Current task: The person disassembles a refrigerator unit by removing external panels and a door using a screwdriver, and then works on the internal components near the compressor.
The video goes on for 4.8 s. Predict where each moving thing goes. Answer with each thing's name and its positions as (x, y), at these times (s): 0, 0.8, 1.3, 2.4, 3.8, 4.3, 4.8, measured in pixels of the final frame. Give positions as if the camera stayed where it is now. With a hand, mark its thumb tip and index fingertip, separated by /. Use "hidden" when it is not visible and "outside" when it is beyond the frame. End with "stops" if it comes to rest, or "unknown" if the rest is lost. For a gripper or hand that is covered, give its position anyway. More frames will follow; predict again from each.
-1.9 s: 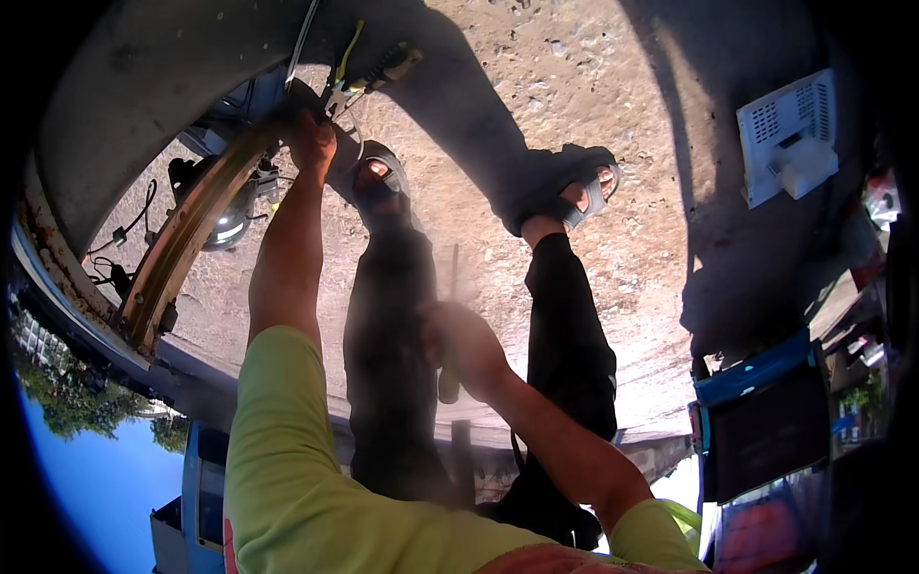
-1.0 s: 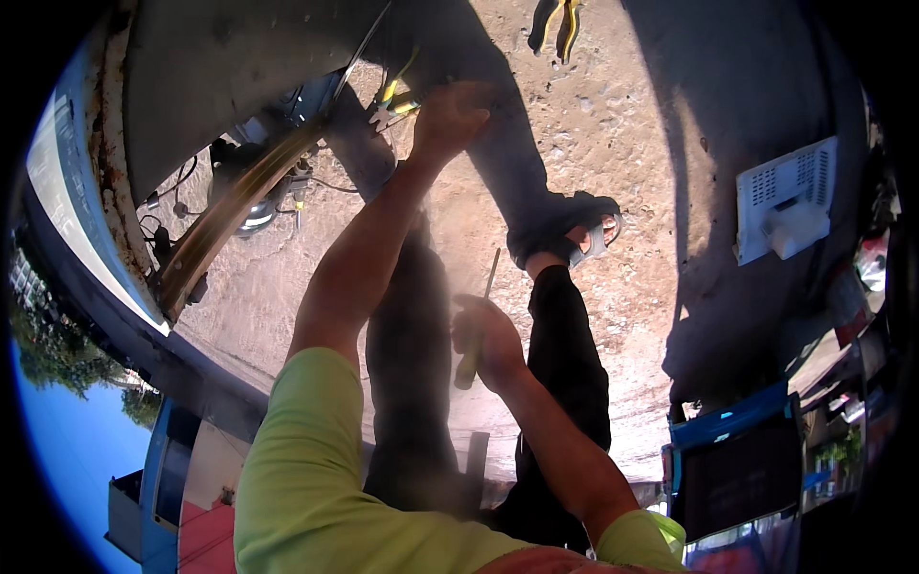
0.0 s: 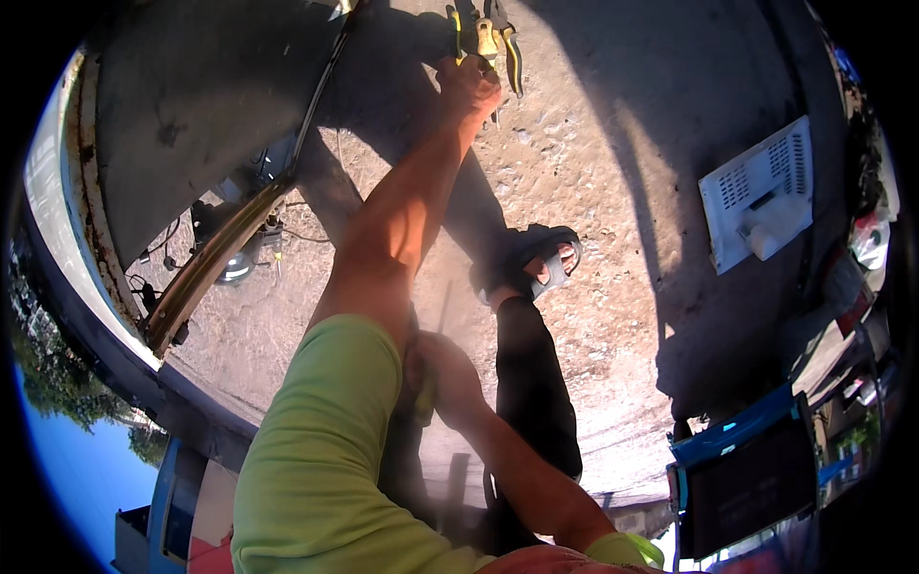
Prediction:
yellow-handled screwdriver: (432, 366) (527, 452) (562, 473) hidden (78, 296) (32, 233) hidden
bunch of green and yellow-black handled pliers: (475, 40) (582, 38) (582, 38) hidden hidden hidden hidden
left hand: (490, 73)/(481, 72) (285, 438)/(284, 434) (337, 494)/(343, 489) (294, 487)/(298, 480) (151, 403)/(155, 402) (80, 343)/(82, 343) (59, 294)/(62, 293)
right hand: (422, 342)/(410, 336) (519, 421)/(511, 416) (533, 456)/(543, 459) unknown

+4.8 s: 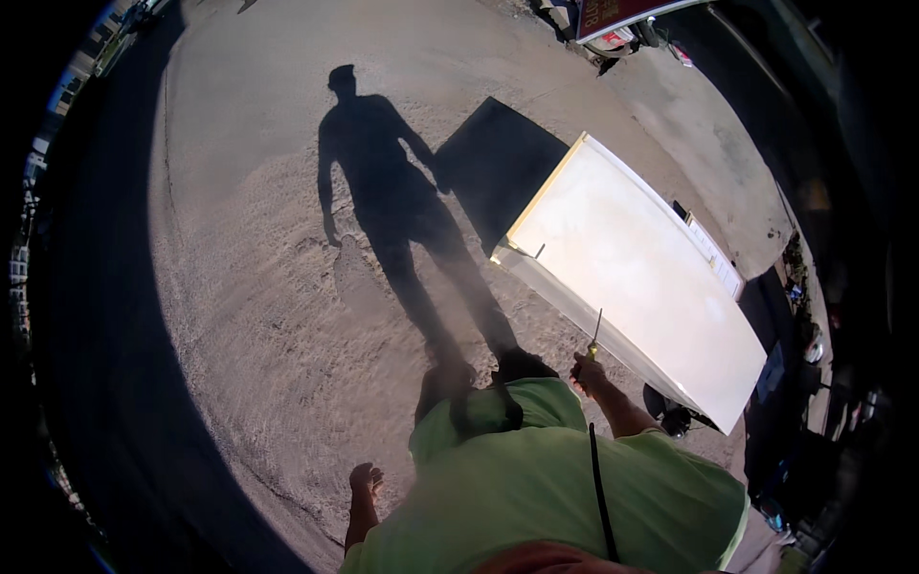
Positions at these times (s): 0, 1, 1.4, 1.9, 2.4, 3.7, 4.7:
yellow-handled screwdriver: (592, 349) (536, 272) (486, 286) (491, 254) (466, 254) hidden hidden
white refrigerator: (632, 276) (632, 276) (632, 276) (632, 276) (632, 276) (561, 259) (563, 276)
left hand: (369, 463)/(369, 464) (317, 241)/(316, 247) (372, 71)/(370, 76) (437, 91)/(436, 91) (539, 92)/(534, 93) (554, 135)/(547, 141) (540, 150)/(534, 156)
right hand: (573, 355)/(577, 367) (521, 266)/(512, 273) (478, 272)/(468, 272) (492, 239)/(481, 234) (475, 243)/(470, 235) (457, 272)/(466, 270) (464, 281)/(469, 280)

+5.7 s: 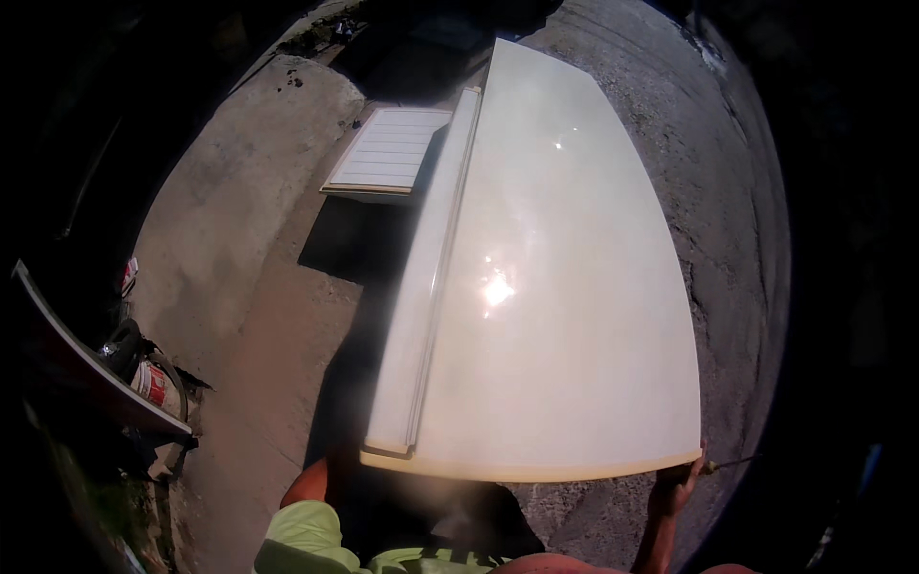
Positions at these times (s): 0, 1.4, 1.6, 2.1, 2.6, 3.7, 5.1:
yellow-handled screwdriver: (711, 468) hidden hidden hidden hidden hidden (651, 169)
white refrigerator: (538, 280) (550, 12) outside outside outside outside outside
white lower refrigerator door: (385, 151) hidden hidden hidden (437, 2) (503, 14) (436, 73)
left hand: (353, 435)/(366, 435) outside outside unknown

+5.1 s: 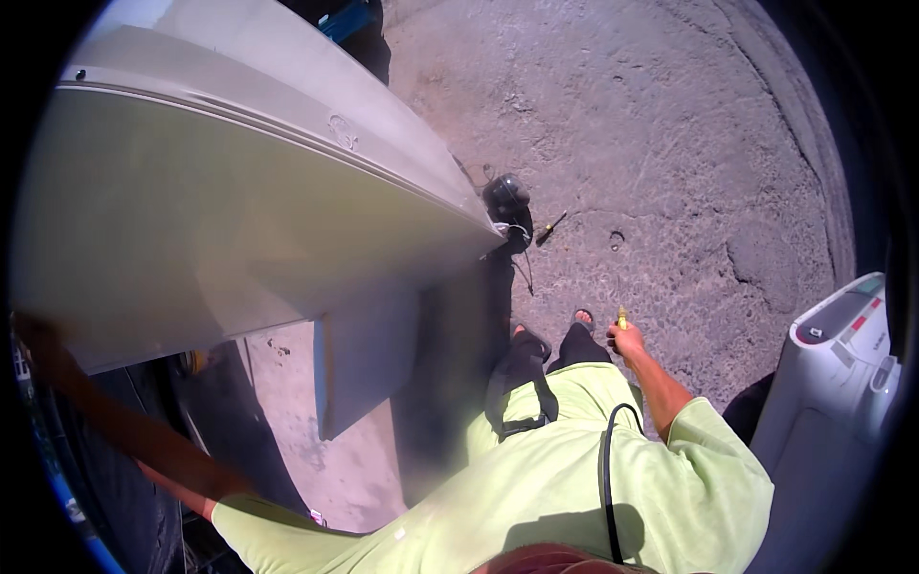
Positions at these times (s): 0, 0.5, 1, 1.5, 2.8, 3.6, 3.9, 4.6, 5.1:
yellow-handled screwdriver: (622, 316) (648, 337) (642, 331) (607, 360) (292, 344) (318, 377) (313, 374) (305, 361) (309, 365)
white refrigerator: (251, 194) (255, 197) (243, 201) (354, 183) stops
white lower refrigerator door: (365, 359) (365, 355) (359, 359) (337, 356) (337, 356) (348, 365) (351, 365) (345, 367) (342, 367)
right hand: (608, 327)/(609, 326) (636, 348)/(637, 348) (632, 346)/(632, 345) (600, 375)/(600, 373) (295, 352)/(298, 349) (322, 378)/(320, 374) (316, 373)/(320, 371) (310, 364)/(317, 361) (314, 368)/(317, 364)

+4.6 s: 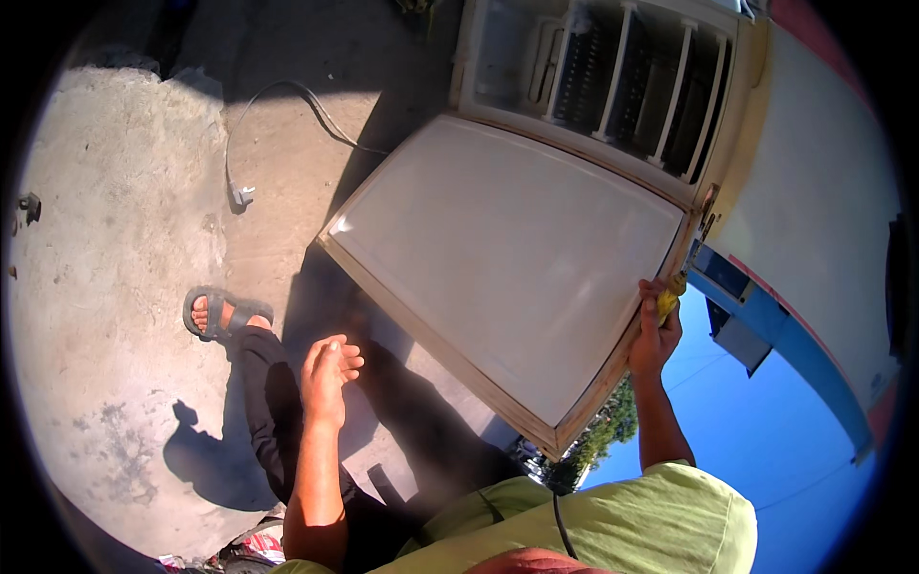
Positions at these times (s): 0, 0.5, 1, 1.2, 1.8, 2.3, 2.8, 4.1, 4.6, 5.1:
yellow-handled screwdriver: (669, 297) (658, 303) (653, 308) (655, 301) (633, 283) (664, 376) (524, 374) (622, 274) (636, 232) (647, 191)
white lower refrigerator door: (517, 273) (523, 274) (534, 279) (537, 281) (585, 264) stops
left hand: (332, 342)/(343, 338) (335, 341)/(345, 337) (337, 340)/(345, 336) (336, 339)/(344, 335) (278, 373)/(281, 367) (281, 517)/(272, 512) (437, 459)/(426, 452) (601, 281)/(597, 289) (658, 224)/(650, 224) (754, 258)/(749, 252)
right hand: (651, 299)/(645, 288) (641, 304)/(641, 295) (638, 309)/(637, 300) (636, 309)/(635, 302) (623, 305)/(633, 296) (634, 394)/(636, 374) (520, 383)/(517, 386) (619, 281)/(616, 284) (605, 280)/(599, 282) (648, 196)/(644, 195)

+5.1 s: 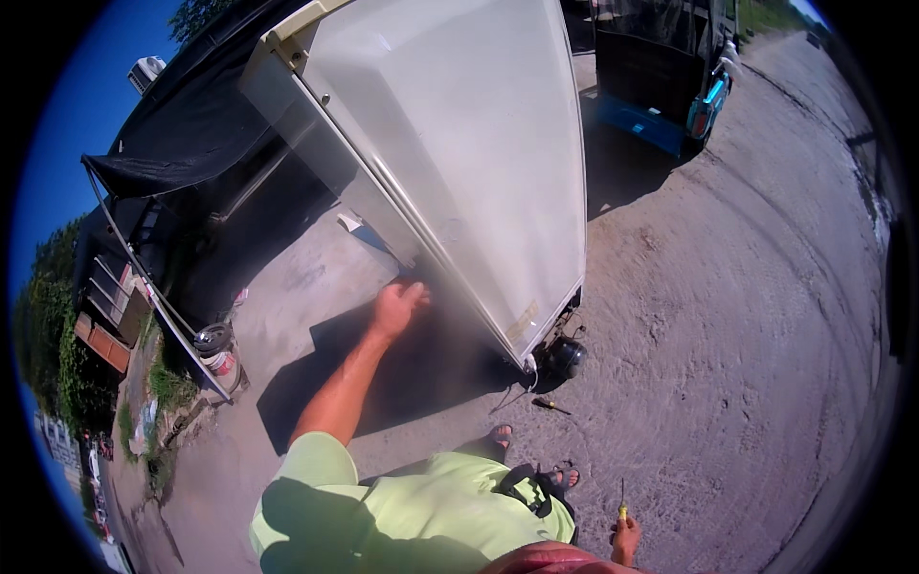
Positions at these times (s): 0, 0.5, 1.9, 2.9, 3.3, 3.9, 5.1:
yellow-handled screwdriver: (623, 511) (597, 351) (385, 49) (357, 35) (378, 18) (334, 33) (340, 12)
left hand: (418, 285)/(423, 285) (252, 16)/outside (264, 33)/(299, 16) (268, 21)/(298, 15) (256, 23)/(300, 12) (260, 25)/(294, 17) (256, 28)/(302, 15)
right hand: (620, 518)/(618, 519) (611, 378)/(608, 354) (442, 59)/(408, 38) (402, 44)/(353, 11) (377, 4)/outside (392, 28)/(351, 14) (357, 9)/outside

